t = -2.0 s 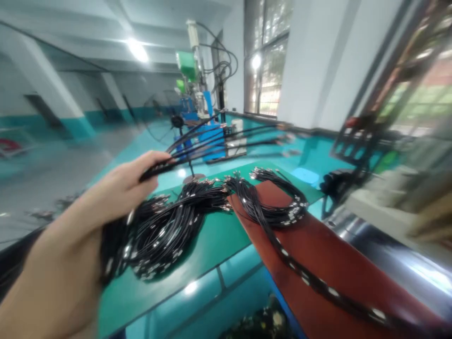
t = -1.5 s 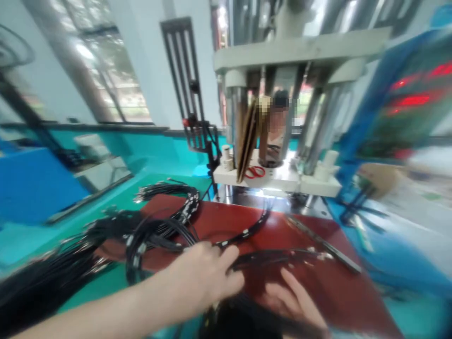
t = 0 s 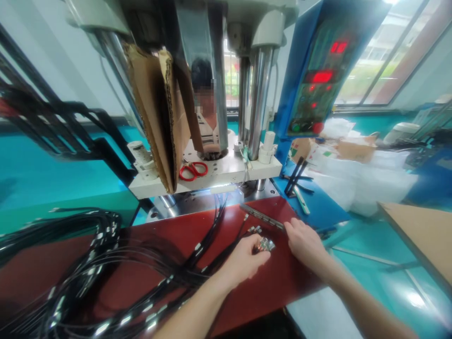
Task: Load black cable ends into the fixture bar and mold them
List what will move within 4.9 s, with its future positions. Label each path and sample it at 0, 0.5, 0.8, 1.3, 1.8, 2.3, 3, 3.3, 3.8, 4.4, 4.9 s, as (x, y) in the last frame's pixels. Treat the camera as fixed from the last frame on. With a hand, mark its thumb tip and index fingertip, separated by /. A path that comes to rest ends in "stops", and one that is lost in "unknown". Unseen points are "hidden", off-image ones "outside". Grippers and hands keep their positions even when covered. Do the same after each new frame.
metal fixture bar: (272, 222) (279, 237) (273, 236) (274, 235) (277, 236) (273, 233) (275, 234) (274, 234) (269, 233) stops
left hand: (268, 254)/(264, 254) (273, 262)/(270, 266) (275, 265)/(279, 273) (269, 250)/(267, 253) (276, 253)/(270, 261) (274, 252)/(268, 258) (266, 238)/(260, 236) (274, 249)/(268, 249) (273, 248)/(268, 247) (265, 232)/(262, 241) (266, 238)/(257, 240)
right hand: (295, 234)/(289, 232) (287, 242)/(281, 256) (281, 242)/(275, 257) (281, 243)/(274, 255) (282, 244)/(277, 258) (280, 244)/(271, 248) (282, 244)/(274, 238) (282, 246)/(276, 234) (276, 248)/(273, 232) stops

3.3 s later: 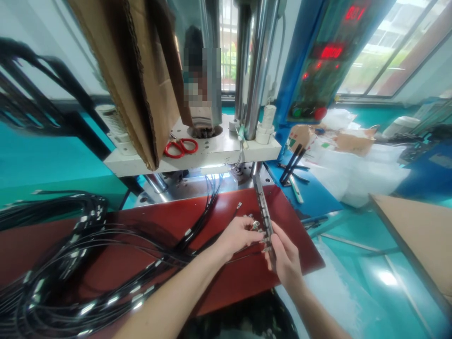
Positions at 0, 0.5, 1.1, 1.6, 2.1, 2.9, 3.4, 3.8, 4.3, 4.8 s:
left hand: (265, 236)/(259, 236) (264, 235)/(259, 234) (257, 219)/(254, 228) (258, 225)/(249, 227) (257, 222)/(248, 224) (254, 215)/(248, 219) (247, 207)/(238, 211) (249, 207)/(242, 214) (239, 202)/(236, 207) (241, 205)/(236, 209)
right hand: (273, 233)/(268, 221) (267, 235)/(265, 219) (271, 231)/(267, 219) (269, 232)/(264, 220) (263, 233)/(261, 219) (267, 234)/(262, 221) (270, 234)/(265, 221) (269, 235)/(263, 222) stops

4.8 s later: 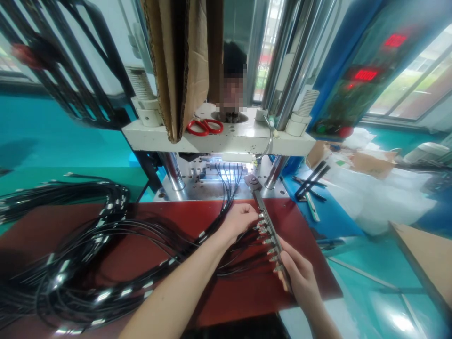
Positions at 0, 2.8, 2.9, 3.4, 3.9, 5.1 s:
black cable bundle with metal connectors: (145, 237) (163, 242) stops
black cable bundle with white labels: (198, 241) (242, 222) (247, 228) (253, 253) (263, 264) (253, 232)
metal fixture bar: (273, 237) (281, 244) stops
metal fixture bar: (229, 166) (231, 168) (232, 176) (260, 198) (300, 220) (316, 229)
left hand: (258, 215)/(253, 219) (244, 193)/(253, 194) (247, 193)/(259, 195) (289, 245)/(286, 260) (291, 234)/(291, 254) (278, 211)/(281, 207)
right hand: (282, 252)/(275, 236) (253, 156)/(249, 160) (254, 163)/(251, 166) (304, 198)/(300, 199) (331, 226)/(328, 226) (341, 209)/(334, 214)

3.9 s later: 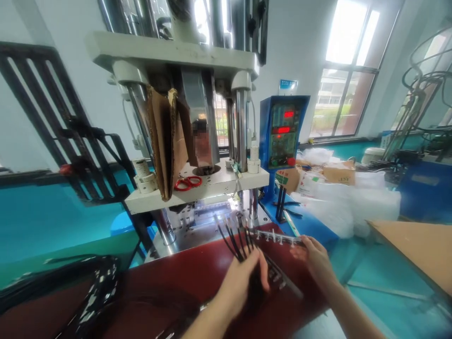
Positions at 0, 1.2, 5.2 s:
black cable bundle with metal connectors: (155, 315) (155, 315) (218, 263)
black cable bundle with white labels: (247, 282) (245, 263) hidden
metal fixture bar: (281, 274) (281, 274) (222, 213)
metal fixture bar: (275, 237) (285, 240) hidden
left hand: (259, 246)/(264, 263) (260, 236)/(264, 231) (233, 215)/(235, 218)
right hand: (299, 234)/(300, 236) (294, 218)/(295, 223) (230, 209)/(226, 210)

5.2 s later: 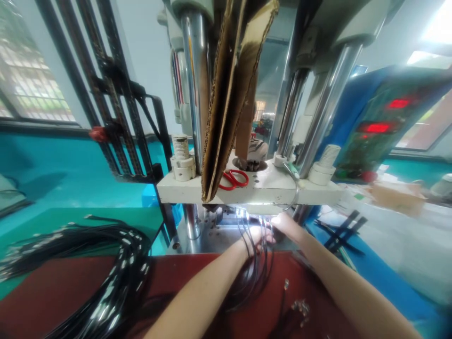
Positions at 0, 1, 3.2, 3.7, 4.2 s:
black cable bundle with metal connectors: (244, 282) hidden (217, 258) (218, 262) (222, 262)

